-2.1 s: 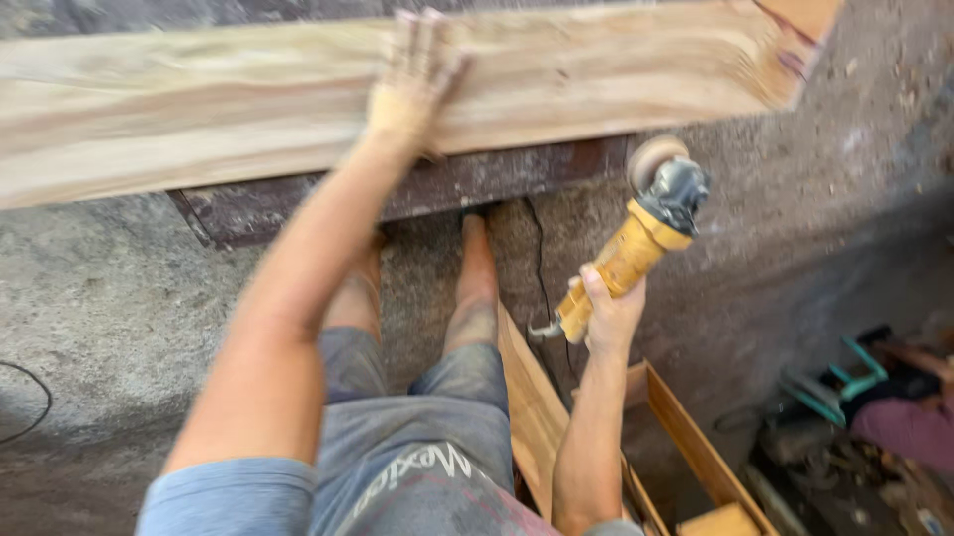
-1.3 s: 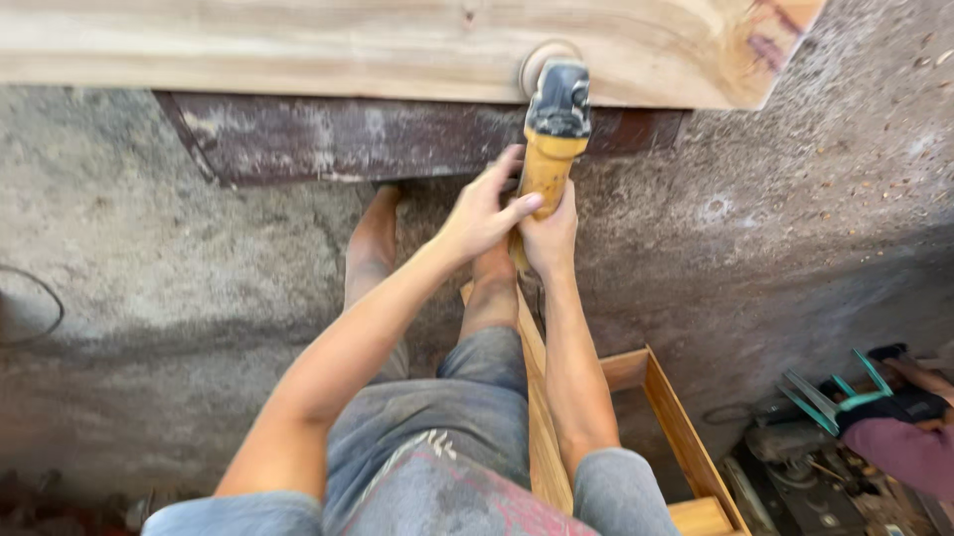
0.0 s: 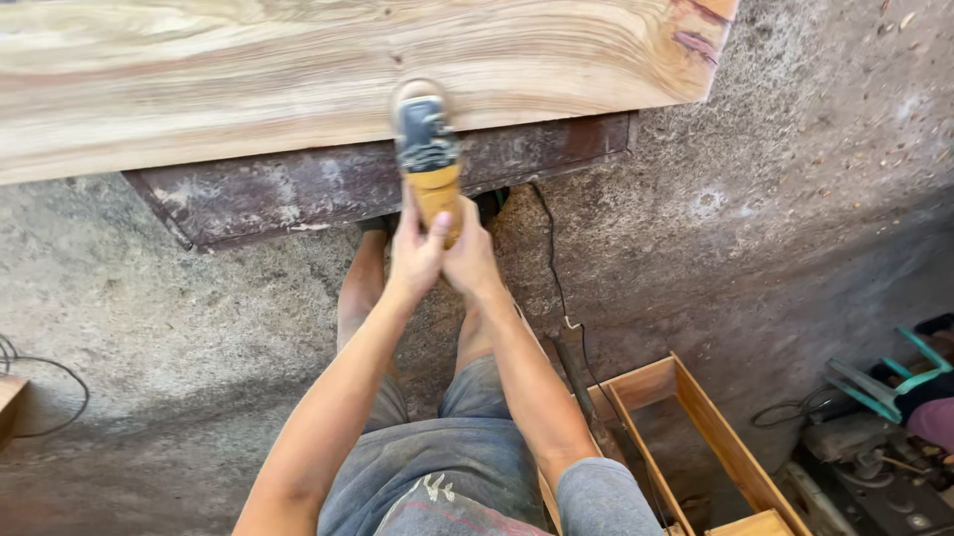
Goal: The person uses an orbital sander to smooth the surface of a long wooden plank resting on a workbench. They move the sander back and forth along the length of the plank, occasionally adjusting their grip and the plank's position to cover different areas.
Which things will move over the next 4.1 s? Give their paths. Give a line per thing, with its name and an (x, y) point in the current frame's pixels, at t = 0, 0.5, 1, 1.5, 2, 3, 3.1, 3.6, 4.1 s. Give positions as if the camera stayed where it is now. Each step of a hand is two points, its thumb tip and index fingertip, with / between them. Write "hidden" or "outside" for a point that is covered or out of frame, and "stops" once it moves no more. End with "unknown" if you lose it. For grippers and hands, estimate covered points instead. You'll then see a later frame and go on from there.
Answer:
yellow and black handheld sander: (431, 167) (530, 168) (528, 183) (596, 171) (695, 169) (707, 149) (714, 152) (724, 152) (739, 156)
left hand: (456, 211)/(418, 169) (529, 219)/(493, 176) (552, 234)/(517, 188) (618, 223)/(578, 175) (707, 227)/(662, 171) (724, 208)/(678, 144) (717, 210)/(674, 149) (728, 209)/(688, 144) (748, 208)/(707, 140)
right hand: (429, 227)/(455, 194) (499, 224)/(528, 200) (521, 235)/(544, 212) (582, 227)/(605, 204) (655, 227)/(679, 209) (664, 204)/(685, 187) (670, 203)/(690, 190) (669, 202)/(686, 192) (676, 200)/(690, 193)

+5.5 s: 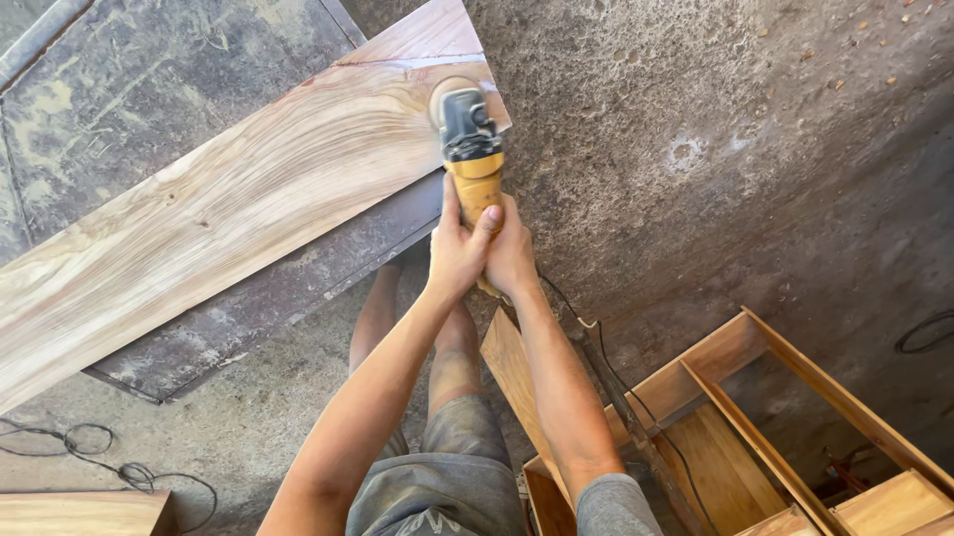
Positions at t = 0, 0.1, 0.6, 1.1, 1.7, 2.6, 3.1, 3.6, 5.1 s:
yellow and black handheld sander: (471, 158) (500, 155) (500, 165) (491, 167) (455, 179) (307, 270) (219, 337) (330, 267) (321, 225)
left hand: (500, 209)/(449, 169) (514, 211)/(465, 167) (512, 221)/(464, 178) (505, 218)/(457, 176) (473, 228)/(424, 189) (327, 310)/(293, 280) (249, 365)/(233, 336) (355, 306)/(323, 277) (348, 255)/(329, 234)
right hand: (471, 222)/(492, 196) (481, 218)/(503, 193) (478, 228)/(500, 206) (477, 219)/(492, 202) (456, 232)/(469, 211) (321, 314)/(329, 289) (258, 374)/(262, 338) (350, 318)/(363, 282) (351, 272)/(359, 235)

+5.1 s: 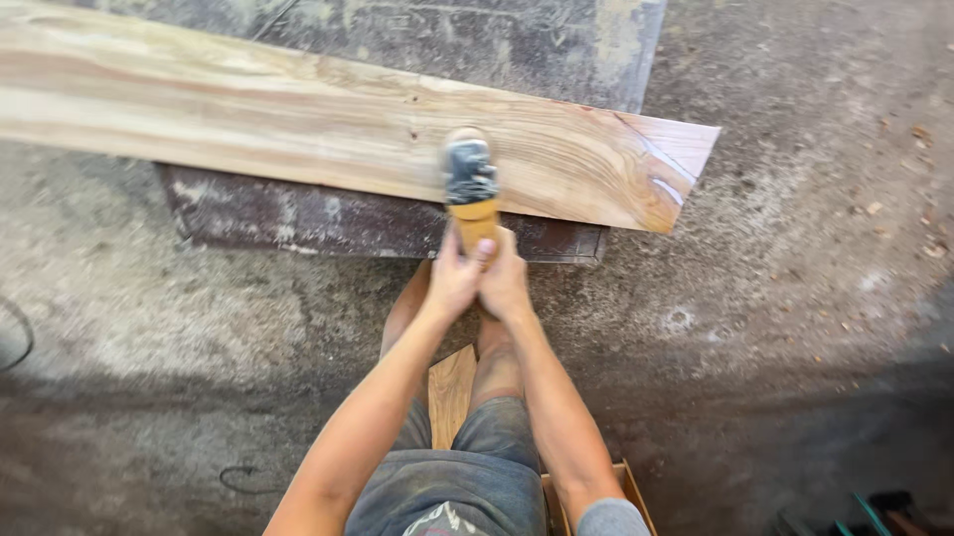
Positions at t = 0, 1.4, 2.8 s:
yellow and black handheld sander: (473, 199) (585, 177) (606, 208)
long light wooden plank: (328, 122) (328, 122) (353, 133)
left hand: (491, 242)/(466, 209) (602, 227)/(567, 185) (503, 202)/(520, 106)
right hand: (465, 252)/(488, 227) (561, 233)/(590, 210) (572, 252)/(597, 240)

